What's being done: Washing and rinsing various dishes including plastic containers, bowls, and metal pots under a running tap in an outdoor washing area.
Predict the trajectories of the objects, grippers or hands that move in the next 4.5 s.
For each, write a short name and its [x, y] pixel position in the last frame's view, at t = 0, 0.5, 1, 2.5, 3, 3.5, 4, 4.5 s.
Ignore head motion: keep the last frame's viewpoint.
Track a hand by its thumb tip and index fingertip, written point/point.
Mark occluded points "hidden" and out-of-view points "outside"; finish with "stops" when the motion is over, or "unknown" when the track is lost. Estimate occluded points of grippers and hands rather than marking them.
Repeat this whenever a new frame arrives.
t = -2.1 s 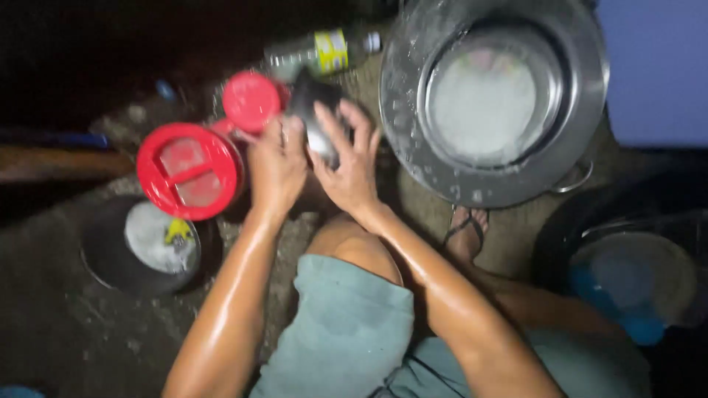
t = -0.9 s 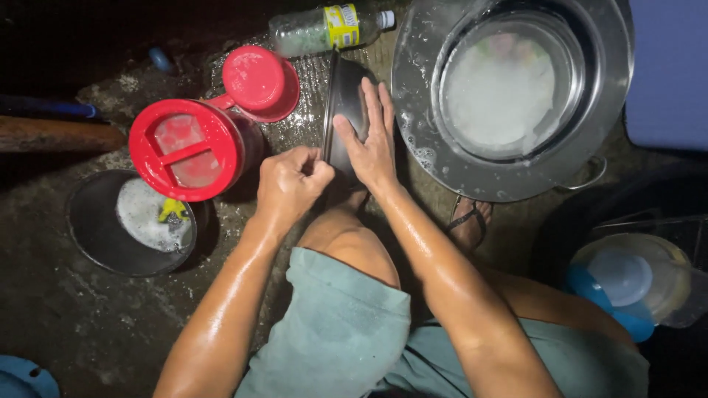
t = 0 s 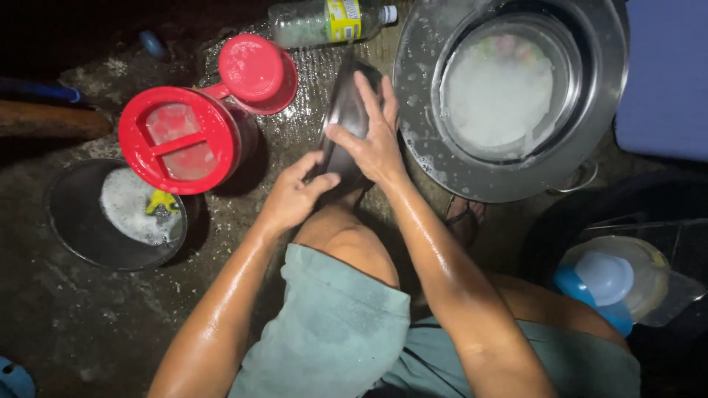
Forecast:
stainless steel bowl: [340, 124] [335, 135] [311, 144] [313, 178] [294, 154] [394, 150] [379, 161] [365, 165]
stainless steel bowl: [351, 124] [353, 157] [344, 159] [332, 190] [333, 181] [404, 159] [384, 172] [370, 175]
left hand: [333, 176]/[334, 160] [334, 150]/[342, 149] [336, 183]/[332, 182] [342, 109]/[337, 123] [331, 194]/[315, 196] [361, 189]/[365, 186] [318, 164]/[287, 195] [305, 149]/[269, 178]
right hand: [329, 131]/[359, 73] [345, 143]/[373, 100] [328, 177]/[359, 117] [360, 109]/[356, 75] [336, 132]/[338, 91] [433, 112]/[455, 52] [441, 110]/[453, 98] [425, 124]/[445, 116]

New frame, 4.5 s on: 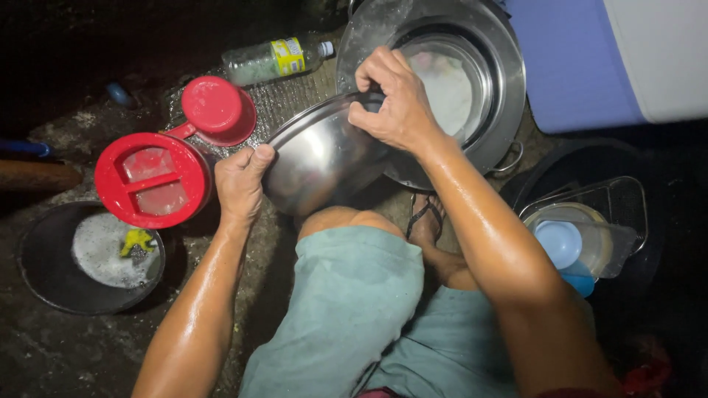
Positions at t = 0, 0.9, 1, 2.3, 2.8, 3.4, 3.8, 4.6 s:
stainless steel bowl: [321, 149] [340, 120] [345, 125] [287, 153] [290, 164] [288, 169] [287, 173] [296, 154]
stainless steel bowl: [326, 157] [342, 134] [346, 137] [300, 168] [297, 181] [295, 187] [294, 190] [300, 182]
left hand: [269, 146]/[242, 177] [287, 123]/[276, 147] [286, 131]/[275, 158] [274, 181]/[282, 185] [276, 187]/[268, 191] [272, 188]/[267, 181] [278, 179]/[271, 188] [282, 175]/[268, 185]
right hand: [360, 105]/[373, 95] [400, 106]/[405, 92] [413, 90]/[415, 77] [287, 166]/[289, 121] [275, 166]/[283, 127] [266, 167]/[280, 125] [280, 161]/[288, 128] [286, 166]/[291, 130]

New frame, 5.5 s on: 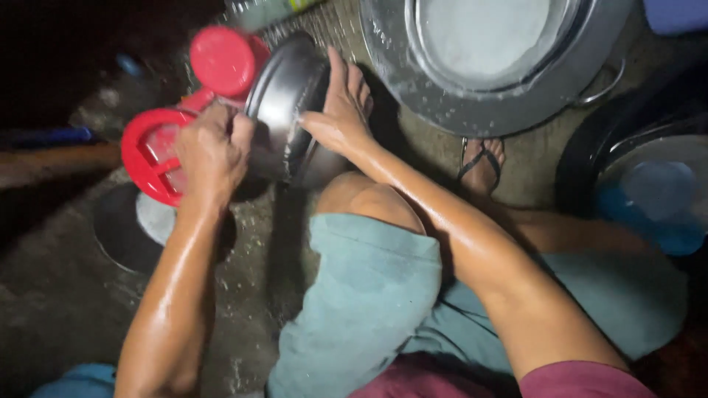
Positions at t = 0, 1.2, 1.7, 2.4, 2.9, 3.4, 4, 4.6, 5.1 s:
stainless steel bowl: [277, 105] outside outside outside outside outside outside outside outside
stainless steel bowl: [319, 133] outside outside stops
left hand: [238, 122]/[233, 138] [363, 81]/[361, 80] [453, 34]/[444, 20] outside outside [474, 1]/outside outside outside outside
right hand: [310, 123]/[333, 48] [548, 59]/[583, 70] outside [475, 8]/[467, 4] outside outside outside outside outside

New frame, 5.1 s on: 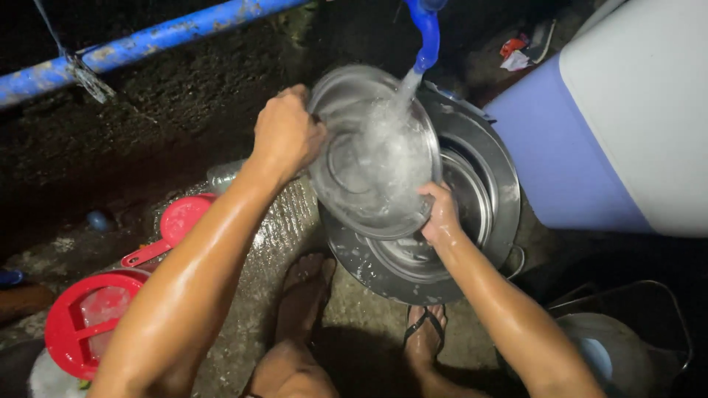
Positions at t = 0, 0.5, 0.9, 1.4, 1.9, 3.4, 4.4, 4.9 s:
stainless steel bowl: [373, 151] [357, 152] [352, 165] [398, 144] [409, 121] [415, 134] [355, 183] [351, 178]
left hand: [321, 125]/[305, 99] [344, 245]/[334, 205] [313, 232]/[317, 223] [328, 140]/[334, 163] [362, 71]/[351, 99] [362, 103]/[365, 99] [355, 266]/[358, 249] [388, 167]/[366, 155]
right hand: [413, 189]/[418, 175] [397, 144]/[398, 134] [427, 145]/[408, 118] [464, 173]/[459, 145] [441, 157]/[432, 151] [463, 139]/[446, 142] [418, 155]/[407, 153] [420, 207]/[422, 166]

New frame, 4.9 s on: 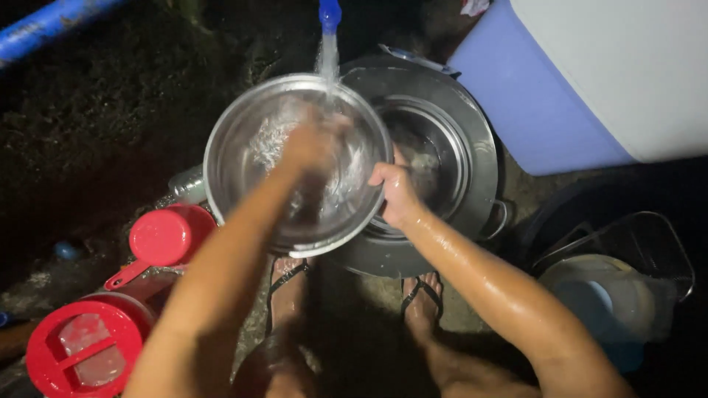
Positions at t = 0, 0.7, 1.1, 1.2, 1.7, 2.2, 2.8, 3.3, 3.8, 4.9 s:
stainless steel bowl: [299, 164] [313, 152] [300, 161] [284, 164] [297, 150] [335, 144] [301, 132] [344, 156] [377, 77] [330, 120]
left hand: [337, 144]/[315, 136] [310, 156]/[305, 151] [293, 131]/[286, 124] [319, 148]/[316, 147] [342, 187]/[337, 179] [315, 189]/[312, 185] [289, 145]/[262, 105] [281, 196]/[271, 187] [298, 103]/[285, 94] [279, 167]/[231, 118]
right hand: [372, 181]/[371, 137] [372, 171]/[387, 136] [363, 180]/[375, 143] [354, 177]/[365, 139] [361, 168]/[373, 137] [387, 164]/[402, 128] [339, 152]/[335, 155] [410, 125]/[413, 109] [449, 113]/[459, 102] [393, 135]/[408, 106]

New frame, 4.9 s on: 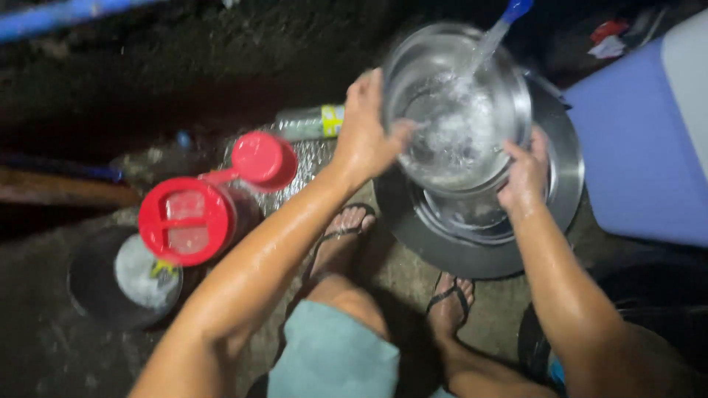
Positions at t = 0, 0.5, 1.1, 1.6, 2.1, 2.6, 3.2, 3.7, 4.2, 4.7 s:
stainless steel bowl: [457, 108] [468, 110] [402, 137] [250, 139] [454, 135] [451, 118] [451, 117] [449, 117] [445, 118] [272, 154]
left hand: [404, 132]/[383, 76] [443, 182]/[443, 178] [409, 222]/[407, 207] [297, 224]/[289, 229] [446, 196]/[453, 187] [438, 190]/[445, 180] [432, 192]/[444, 179] [424, 187]/[432, 183] [432, 188]/[434, 182] [319, 215]/[316, 215]
right hand: [503, 143]/[526, 122] [468, 130]/[475, 127] [593, 318]/[589, 262] [539, 327]/[528, 294] [525, 328]/[537, 300] [509, 340]/[515, 306] [502, 342]/[506, 313] [504, 343]/[504, 314] [507, 343]/[511, 313] [509, 338]/[510, 310]

